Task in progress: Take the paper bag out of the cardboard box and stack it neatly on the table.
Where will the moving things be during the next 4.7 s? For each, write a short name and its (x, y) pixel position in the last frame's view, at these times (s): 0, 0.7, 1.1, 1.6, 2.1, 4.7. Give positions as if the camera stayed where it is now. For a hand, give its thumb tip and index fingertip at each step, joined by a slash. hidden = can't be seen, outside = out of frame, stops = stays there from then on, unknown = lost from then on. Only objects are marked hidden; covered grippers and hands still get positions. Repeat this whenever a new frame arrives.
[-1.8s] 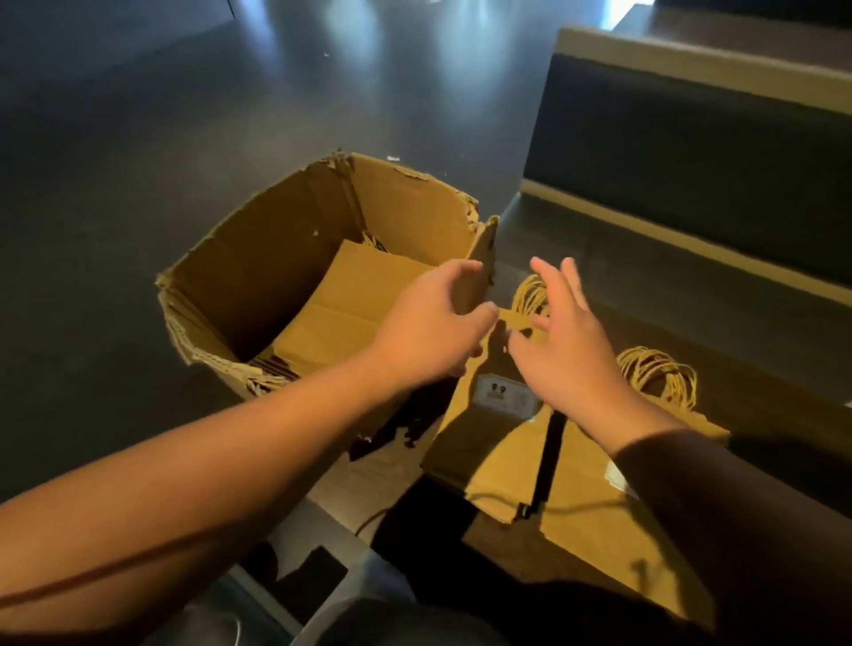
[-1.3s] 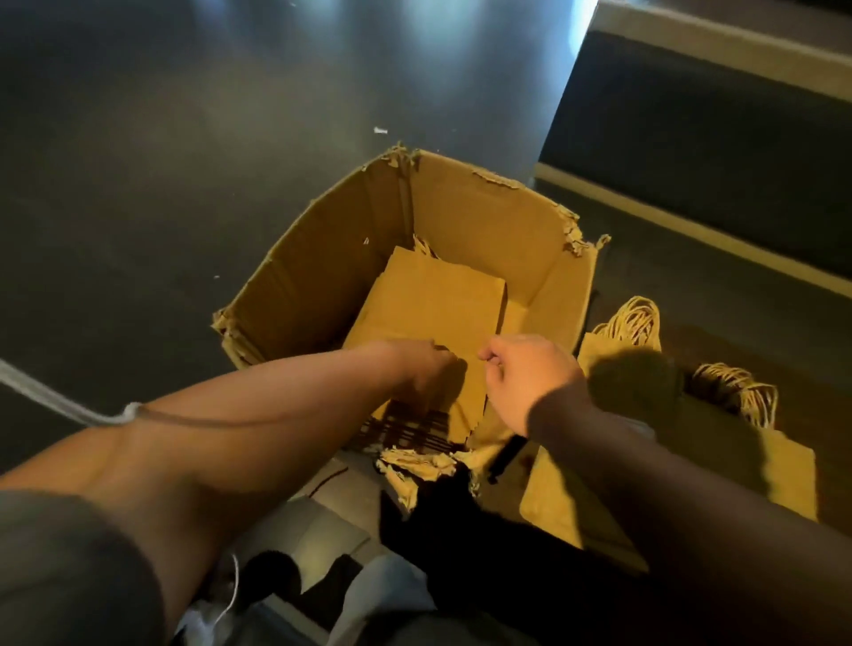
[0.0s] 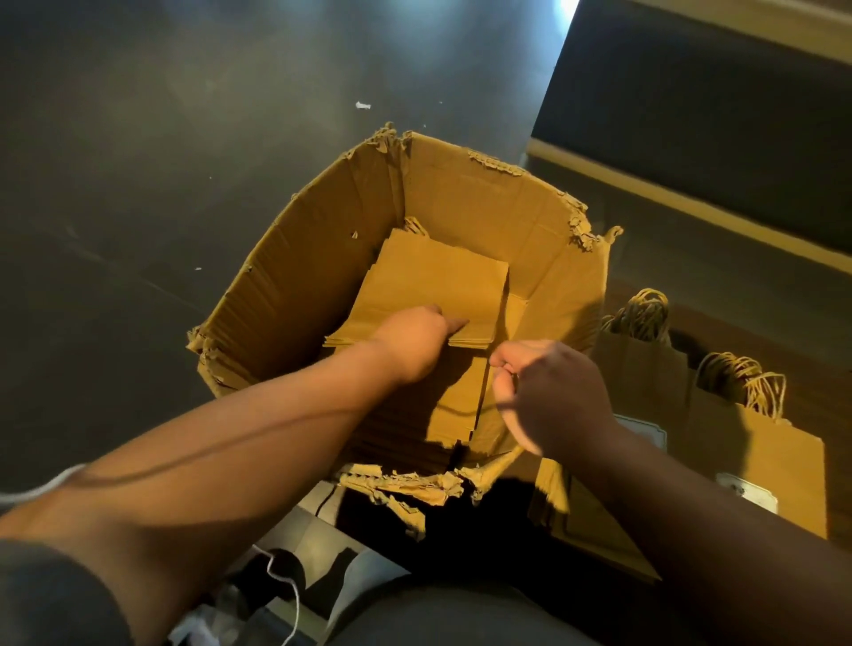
bunch of brown paper bags: (423, 293) (481, 191) (833, 293) outside outside outside
left hand: (421, 344)/(466, 315) (477, 182)/(489, 133) (836, 377)/outside outside (793, 607)/(803, 538) outside
right hand: (502, 366)/(492, 368) (588, 261)/(549, 279) outside outside outside outside

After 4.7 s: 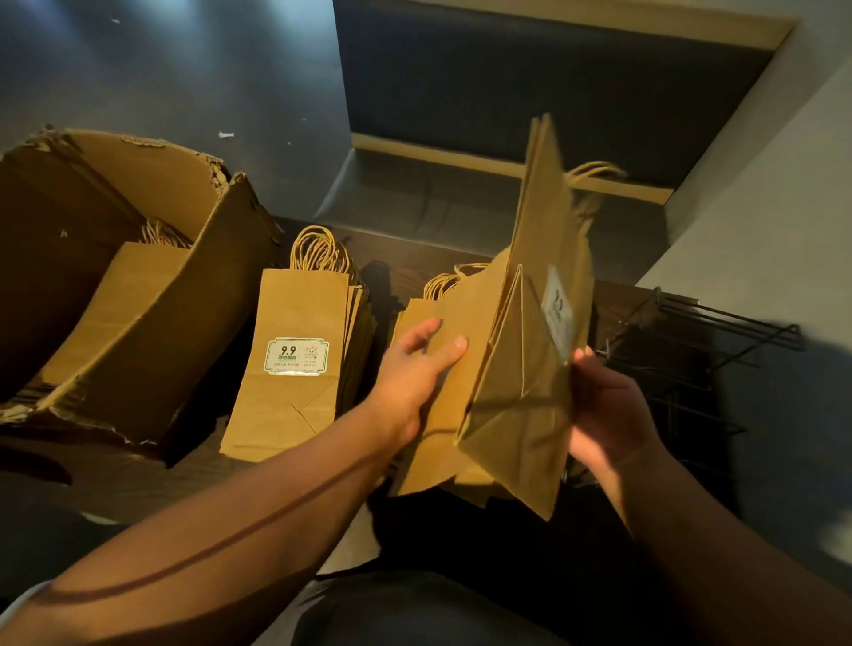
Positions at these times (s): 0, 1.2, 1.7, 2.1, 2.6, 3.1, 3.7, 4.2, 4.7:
stack of wide brown paper bags: (415, 320) (453, 402) (457, 417) (492, 337) (482, 372) (462, 404) (447, 375) stops
bunch of brown paper bags: (519, 333) (454, 398) hidden hidden hidden hidden hidden hidden hidden
bunch of brown paper bags: (117, 309) (117, 309) (117, 309) (117, 309) (117, 309) (117, 309) (117, 309) (126, 312) (133, 320)
left hand: (469, 337)/(447, 322) (411, 418)/(403, 407) (415, 430)/(410, 437) (422, 372)/(411, 342) (415, 403)/(411, 386) (417, 412)/(406, 383) (237, 240)/(223, 200) (125, 315)/(132, 291) (118, 334)/(122, 321)
right hand: (560, 347)/(532, 338) (492, 437)/(512, 420) (501, 459)/(515, 453) (517, 416)/(524, 380) (512, 421)/(523, 407) (504, 429)/(525, 408) (285, 304)/(292, 254) (68, 280)/(88, 271) (161, 314)/(165, 324)

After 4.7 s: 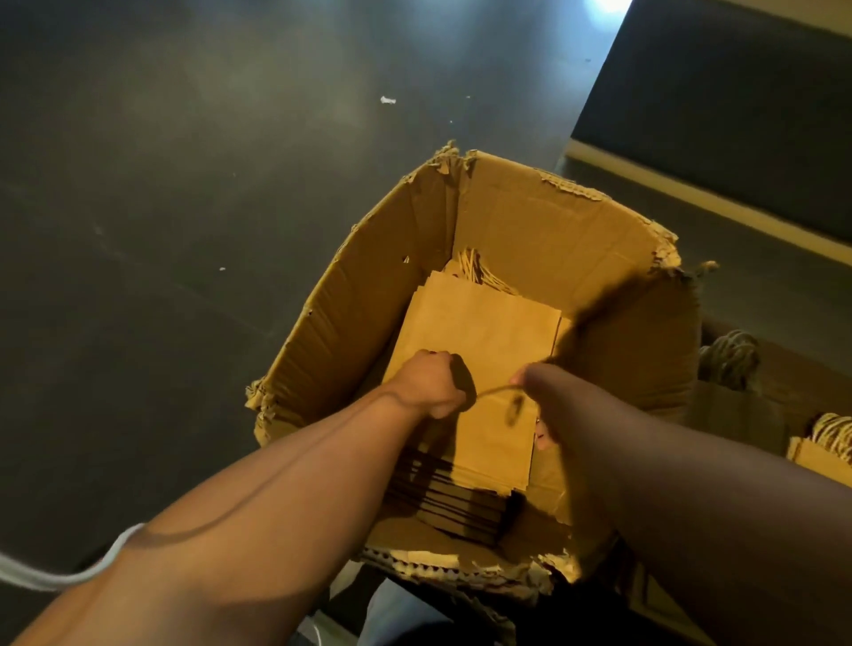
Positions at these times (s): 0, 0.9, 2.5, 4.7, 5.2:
bunch of brown paper bags: (473, 380) (448, 279) outside outside outside
left hand: (461, 396)/(442, 369) (426, 329)/(441, 298) outside outside (835, 530)/(851, 566)
right hand: (514, 386)/(516, 397) (488, 333)/(471, 338) outside outside outside

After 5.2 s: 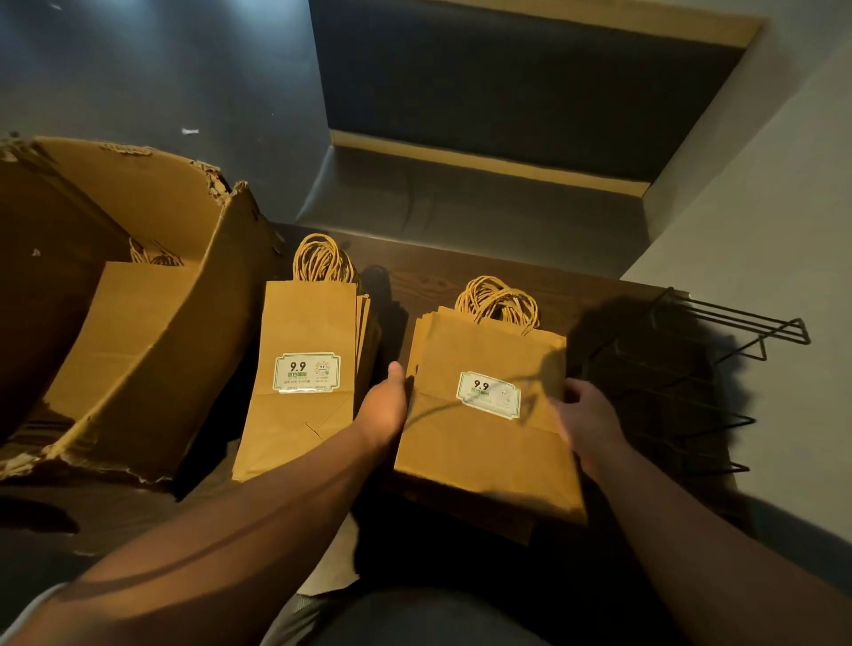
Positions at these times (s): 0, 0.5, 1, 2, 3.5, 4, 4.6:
stack of wide brown paper bags: (479, 420) (476, 418) (494, 392) (478, 401) (476, 428) stops
bunch of brown paper bags: (113, 336) (113, 336) (113, 336) (113, 336) (110, 339) (102, 331) (15, 274)
left hand: (395, 363)/(423, 388) (453, 412)/(419, 400) (444, 413)/(444, 378) (441, 408)/(418, 417) (77, 342)/(85, 351) (62, 317)/(69, 332) outside
right hand: (544, 397)/(567, 381) (507, 435)/(530, 428) (522, 430)/(524, 408) (516, 443)/(521, 433) (154, 326)/(189, 335) (155, 321)/(146, 322) (120, 256)/(159, 266)

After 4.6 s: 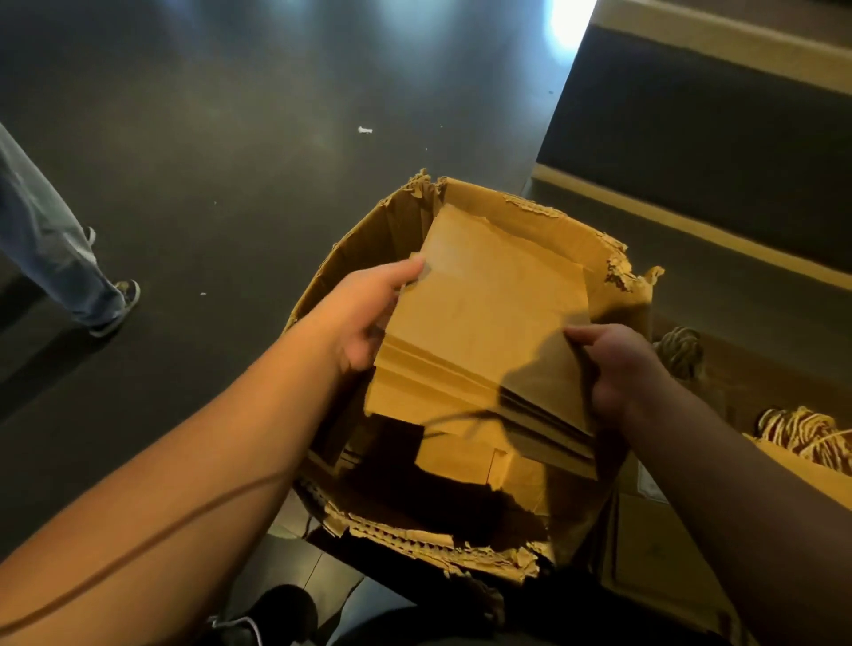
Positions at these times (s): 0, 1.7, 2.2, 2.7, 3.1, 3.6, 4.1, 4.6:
bunch of brown paper bags: (493, 340) outside outside outside outside outside outside outside
left hand: (426, 263)/(437, 285) outside unknown
right hand: (558, 332)/(559, 338) outside unknown

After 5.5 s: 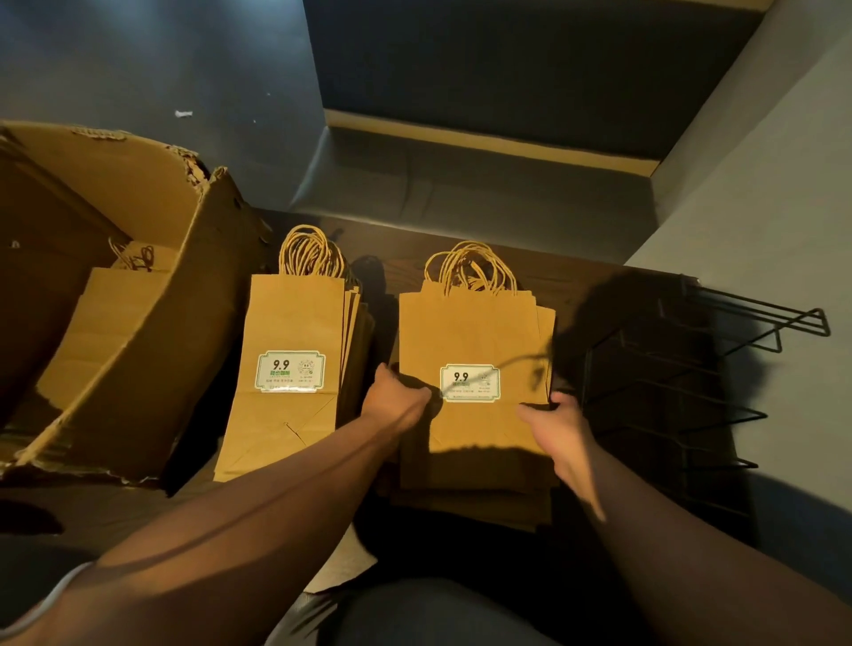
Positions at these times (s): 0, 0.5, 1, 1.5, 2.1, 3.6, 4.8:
stack of wide brown paper bags: (474, 406) (471, 419) (493, 342) (504, 353) (469, 404) (319, 315) (319, 315)
bunch of brown paper bags: (100, 333) (100, 333) (100, 333) (100, 333) (100, 333) (136, 349) (124, 165)
left hand: (431, 396)/(410, 380) (435, 414)/(425, 417) (445, 369)/(430, 335) (446, 383)/(435, 355) (428, 403)/(406, 403) (68, 342)/(65, 350) outside
right hand: (516, 405)/(542, 394) (516, 434)/(519, 423) (530, 393)/(534, 358) (532, 418)/(540, 398) (509, 438)/(519, 423) (175, 326)/(182, 333) (227, 188)/(259, 177)

